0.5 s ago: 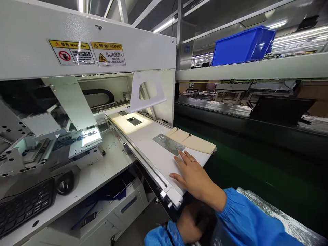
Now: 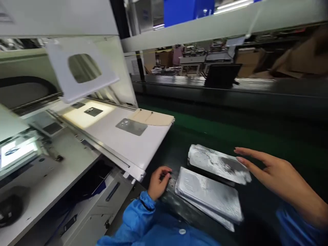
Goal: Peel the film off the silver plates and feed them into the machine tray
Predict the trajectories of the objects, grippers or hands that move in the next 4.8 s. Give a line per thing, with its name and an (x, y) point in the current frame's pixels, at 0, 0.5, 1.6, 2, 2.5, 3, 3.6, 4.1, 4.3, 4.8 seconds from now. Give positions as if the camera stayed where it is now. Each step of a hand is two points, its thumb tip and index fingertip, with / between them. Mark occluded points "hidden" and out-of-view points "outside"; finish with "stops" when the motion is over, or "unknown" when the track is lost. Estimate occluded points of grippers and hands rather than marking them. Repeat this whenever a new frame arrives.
silver phone back plate: (219, 163) (215, 163) (225, 162) (201, 172) (205, 170) (210, 167) (265, 152) (207, 174) (205, 174) (186, 180)
silver phone back plate: hidden hidden hidden hidden (193, 171) (196, 171) (246, 143) (195, 180) (189, 182) (177, 188)
silver phone back plate: hidden hidden hidden hidden (181, 168) (183, 169) (188, 169) (189, 182) (182, 184) (171, 190)
left hand: (170, 174)/(171, 172) (173, 171)/(172, 170) (193, 182)/(194, 181) (199, 177)/(215, 170) (193, 172)/(198, 168) (199, 176)/(197, 168) (185, 167)/(193, 164) (201, 185)/(205, 173) (196, 188)/(200, 175) (179, 187)/(184, 173)
right hand: (236, 159)/(233, 152) (228, 176)/(234, 172) (234, 174)/(237, 164) (213, 204)/(215, 181) (208, 171)/(215, 173) (213, 169)/(212, 174) (264, 156)/(258, 158) (210, 176)/(212, 174) (210, 174)/(213, 171) (191, 194)/(190, 166)

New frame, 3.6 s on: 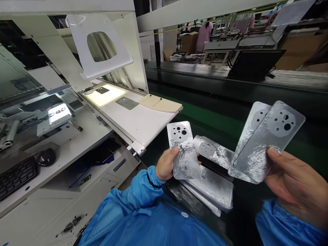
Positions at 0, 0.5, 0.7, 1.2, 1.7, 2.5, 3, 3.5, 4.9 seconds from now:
silver phone back plate: (268, 142) (201, 156) (199, 156) (180, 159) (149, 118) (141, 114) (143, 111) (140, 109) (135, 107)
silver phone back plate: (250, 133) (189, 160) (182, 161) (171, 165) (167, 159) (166, 159) (165, 160) (165, 160) (185, 156)
silver phone back plate: (183, 150) (182, 161) (176, 161) (166, 165) hidden hidden hidden hidden (176, 170)
left hand: (180, 146)/(191, 148) (192, 163)/(200, 156) (186, 165)/(194, 158) (172, 163)/(180, 154) (161, 160)/(168, 157) (161, 161)/(168, 158) (161, 160)/(168, 158) (162, 161)/(168, 158) (178, 161)/(183, 152)
right hand: (266, 146)/(260, 149) (204, 159)/(207, 159) (205, 158)/(210, 157) (183, 172)/(187, 148) (154, 125)/(153, 120) (140, 133)/(145, 121) (139, 130)/(146, 118) (135, 127)/(144, 117) (197, 154)/(201, 144)

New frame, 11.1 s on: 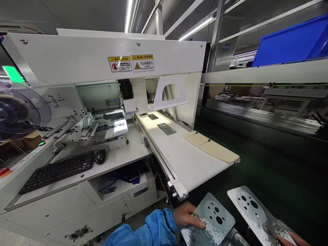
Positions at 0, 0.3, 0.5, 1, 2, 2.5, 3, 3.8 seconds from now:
silver phone back plate: hidden (223, 190) (192, 160) (188, 152) (187, 146) (171, 136) stops
silver phone back plate: (208, 226) (207, 225) (207, 224) (205, 224) (206, 220) (204, 224) (237, 228) outside
left hand: (204, 228)/(208, 227) (204, 228)/(209, 228) (203, 228)/(208, 230) (201, 227)/(207, 230) (202, 227)/(208, 230) (202, 226)/(208, 226) (229, 227)/outside outside

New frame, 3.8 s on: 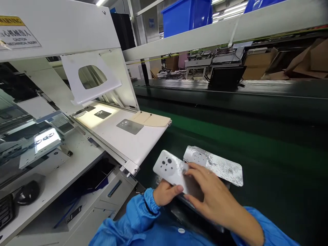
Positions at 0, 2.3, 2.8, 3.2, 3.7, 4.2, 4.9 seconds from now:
silver phone back plate: (178, 176) (169, 154) (146, 138) (150, 139) (150, 139) (151, 141) (146, 137)
left hand: (182, 185)/(188, 174) (156, 162)/(162, 164) (156, 163)/(163, 166) (156, 164)/(164, 166) (155, 164)/(163, 166) (155, 164)/(163, 166) (158, 164)/(163, 167)
right hand: (190, 188)/(187, 172) (173, 163)/(172, 149) (151, 144)/(153, 135) (154, 143)/(156, 136) (154, 144)/(156, 137) (155, 145)/(158, 138) (150, 142)/(152, 134)

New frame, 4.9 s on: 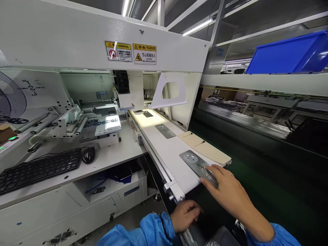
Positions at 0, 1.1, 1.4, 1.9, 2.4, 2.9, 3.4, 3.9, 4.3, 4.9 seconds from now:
silver phone back plate: (199, 167) (193, 160) (190, 158) (190, 156) (190, 155) stops
left hand: (201, 207)/(203, 215) (202, 206)/(204, 215) (201, 206)/(204, 214) (199, 209)/(204, 215) (200, 208)/(205, 216) (199, 208)/(204, 215) (202, 207)/(205, 216) (201, 207)/(203, 214) outside/(216, 233) outside
right hand: (203, 176)/(205, 167) (187, 183)/(187, 169) (185, 182)/(188, 167) (184, 178)/(187, 163) (184, 176)/(187, 162) (185, 176)/(186, 162) (186, 176)/(187, 162) (208, 190)/(207, 174) outside outside

